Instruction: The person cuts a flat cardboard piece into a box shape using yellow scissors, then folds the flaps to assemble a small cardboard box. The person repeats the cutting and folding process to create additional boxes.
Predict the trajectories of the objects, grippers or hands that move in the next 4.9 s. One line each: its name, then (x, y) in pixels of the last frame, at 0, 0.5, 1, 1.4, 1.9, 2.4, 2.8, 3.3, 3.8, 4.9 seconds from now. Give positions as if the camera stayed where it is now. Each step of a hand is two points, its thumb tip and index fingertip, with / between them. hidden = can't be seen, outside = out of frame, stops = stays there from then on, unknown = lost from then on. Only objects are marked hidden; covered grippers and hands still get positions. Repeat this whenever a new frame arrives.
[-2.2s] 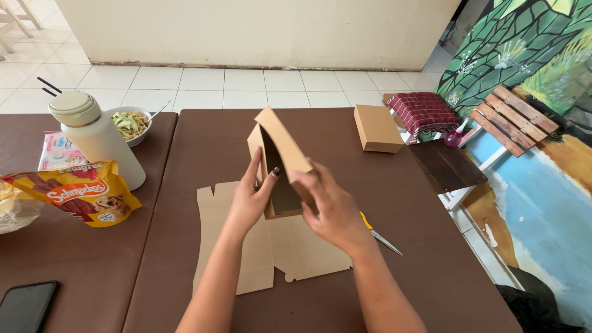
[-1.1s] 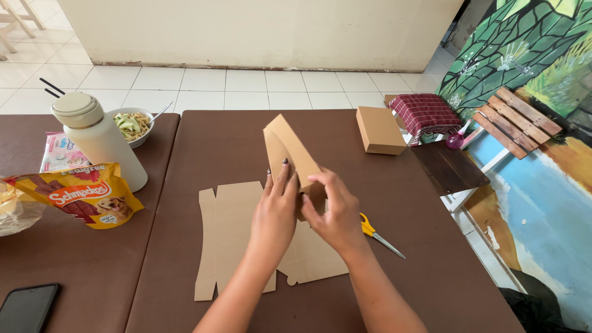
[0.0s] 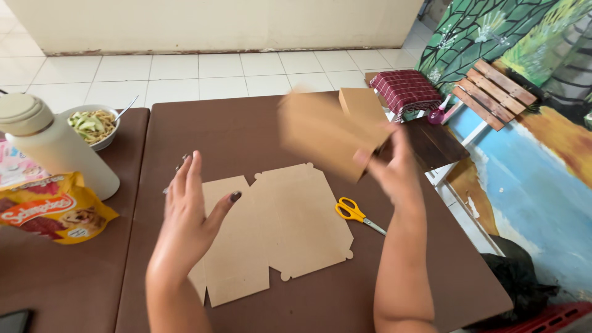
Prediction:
assembled brown cardboard box: (333, 136) (369, 97) (361, 91) stops
yellow-handled scissors: (363, 218) (363, 218) (363, 218) (359, 234) (341, 213) (317, 199) (297, 231) (333, 211) (290, 183) (289, 170)
left hand: (229, 194)/(196, 152) (235, 213)/(223, 180) (267, 221)/(247, 190) (311, 232)/(292, 191) (312, 231)/(300, 196) (310, 232)/(308, 201) (301, 216)/(300, 191) (315, 256)/(298, 194) (311, 227)/(296, 192) (305, 221)/(296, 191)
right hand: (358, 155)/(377, 124) (365, 119)/(365, 98) (350, 217)/(355, 190) (349, 225)/(353, 204) (348, 217)/(340, 195) (334, 206)/(332, 200) (316, 240)/(309, 214) (337, 207)/(346, 195) (325, 201)/(315, 191) (314, 177)/(305, 164)

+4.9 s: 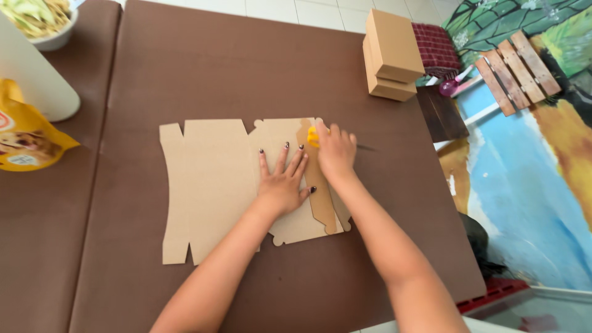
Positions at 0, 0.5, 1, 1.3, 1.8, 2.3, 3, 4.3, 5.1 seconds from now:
yellow-handled scissors: (331, 142) (354, 219) (333, 132) (341, 181) (369, 190) (360, 166) (306, 199) (338, 217) (342, 229)
flat die-cut cardboard sheet: (248, 186) (246, 187) (249, 190) (248, 189) (253, 192) (265, 189) (255, 194) (244, 188) (245, 188)
left hand: (311, 189)/(305, 154) (310, 192)/(305, 157) (311, 192)/(305, 157) (311, 192)/(306, 155) (322, 191)/(307, 155) (312, 175)/(291, 144) (275, 160)/(262, 142) (282, 165)/(277, 139) (281, 165)/(277, 139)
right hand: (326, 141)/(320, 125) (345, 221)/(338, 206) (323, 125)/(319, 115) (339, 182)/(332, 167) (347, 198)/(368, 174) (338, 171)/(342, 168) (283, 216)/(287, 184) (332, 222)/(325, 208) (332, 230)/(327, 215)

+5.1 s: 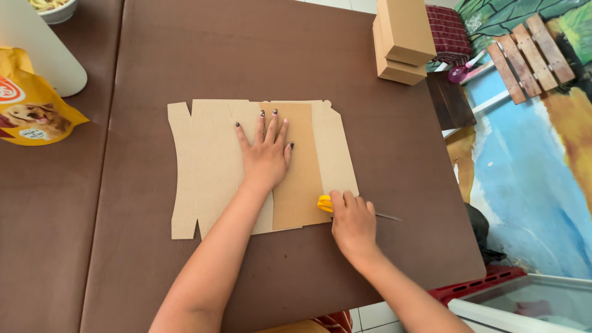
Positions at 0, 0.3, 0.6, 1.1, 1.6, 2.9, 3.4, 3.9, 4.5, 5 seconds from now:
yellow-handled scissors: (348, 208) (325, 129) (329, 126) (349, 193) (400, 151) (349, 177) (349, 198) (359, 165) (353, 174) (344, 113)
flat die-cut cardboard sheet: (253, 166) (253, 166) (255, 166) (256, 169) (265, 172) (261, 165) (258, 165) (255, 161) (267, 166) (267, 164)
left hand: (288, 144)/(284, 118) (289, 145)/(284, 119) (288, 145)/(284, 119) (278, 143)/(280, 119) (280, 146)/(291, 140) (340, 147)/(303, 135) (318, 146)/(288, 116) (314, 154)/(312, 128) (323, 188)/(315, 131) (327, 186)/(312, 129)
right hand: (338, 209)/(333, 194) (324, 135)/(320, 116) (322, 128)/(317, 107) (338, 193)/(339, 174) (388, 143)/(403, 130) (329, 183)/(344, 174) (322, 201)/(327, 192) (342, 168)/(357, 147) (345, 177)/(341, 160) (333, 120)/(331, 95)

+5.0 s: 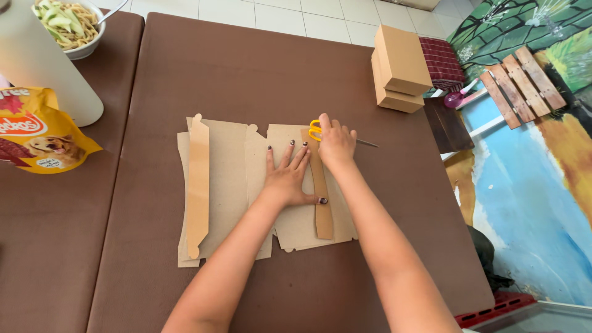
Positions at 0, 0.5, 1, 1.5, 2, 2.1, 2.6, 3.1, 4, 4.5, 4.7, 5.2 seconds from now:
yellow-handled scissors: (335, 135) (354, 231) (330, 132) (352, 229) (330, 131) (331, 137) (355, 237) (373, 189) (287, 192) (323, 201) (345, 193) (327, 137)
flat die-cut cardboard sheet: (261, 185) (254, 183) (253, 185) (254, 182) (255, 186) (254, 185) (255, 190) (283, 190) (279, 183) (289, 188) stops
left hand: (319, 205)/(305, 151) (304, 173)/(304, 149) (302, 174)/(301, 148) (303, 174)/(303, 148) (301, 173)/(301, 147) (301, 172)/(300, 148) (309, 180)/(310, 153) (345, 201)/(337, 153) (240, 179)/(239, 168) (291, 192)/(287, 165) (290, 204)/(284, 162) (284, 206)/(284, 163)
right hand: (325, 142)/(323, 118) (347, 235)/(338, 219) (322, 140)/(319, 117) (346, 232)/(338, 217) (320, 133)/(317, 114) (322, 142)/(320, 122) (345, 240)/(342, 220) (355, 175)/(354, 187) (274, 199)/(284, 174) (309, 213)/(308, 187) (333, 198)/(332, 183) (319, 140)/(315, 122)

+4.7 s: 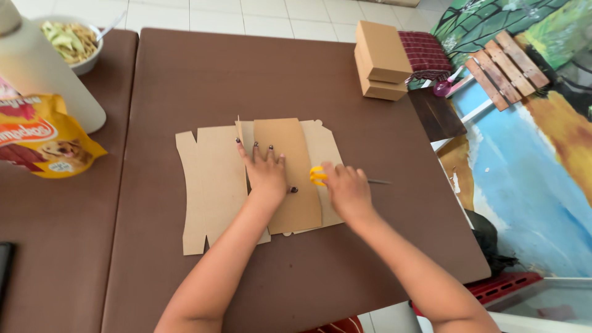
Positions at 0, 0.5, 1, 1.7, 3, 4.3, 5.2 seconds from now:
yellow-handled scissors: (339, 178) (320, 127) (339, 200) (342, 208) (363, 157) (365, 149) (341, 168)
flat die-cut cardboard sheet: (281, 178) (283, 175) (281, 174) (281, 175) (285, 179) (283, 187) (292, 234)
left hand: (289, 193)/(280, 154) (283, 194)/(280, 154) (281, 189)/(280, 153) (278, 189)/(280, 153) (277, 176)/(259, 156) (297, 138)/(296, 116) (303, 155)/(303, 147)
right hand: (328, 183)/(326, 169) (312, 130)/(307, 113) (334, 205)/(325, 189) (337, 211)/(328, 198) (350, 157)/(362, 140) (358, 150)/(367, 133) (334, 172)/(332, 158)

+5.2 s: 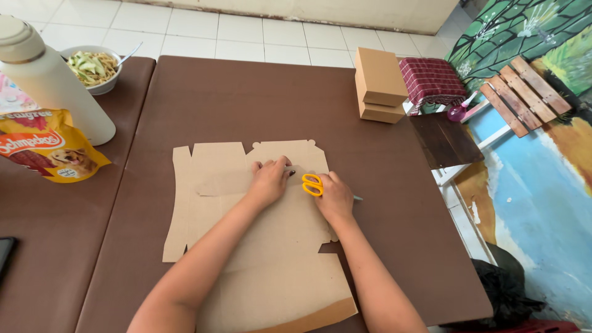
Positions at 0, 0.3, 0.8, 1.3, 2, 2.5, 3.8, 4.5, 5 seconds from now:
yellow-handled scissors: (324, 188) (321, 189) (309, 196) (308, 177) (309, 170) (310, 176) (331, 182) (319, 188) (297, 212)
flat die-cut cardboard sheet: (271, 252) (274, 253) (270, 255) (271, 246) (273, 249) (271, 252) (261, 251) (258, 215) (255, 216)
left hand: (287, 173)/(287, 166) (288, 176)/(293, 173) (283, 176)/(281, 148) (280, 174)/(282, 151) (279, 176)/(281, 154) (278, 176)/(280, 154) (279, 171)/(279, 165) (286, 175)/(288, 155) (283, 160)/(274, 136)
right hand: (317, 191)/(316, 178) (314, 189)/(311, 173) (304, 199)/(304, 176) (303, 180)/(296, 160) (302, 175)/(301, 157) (305, 176)/(300, 159) (311, 187)/(330, 172) (306, 189)/(315, 187) (281, 220)/(289, 185)

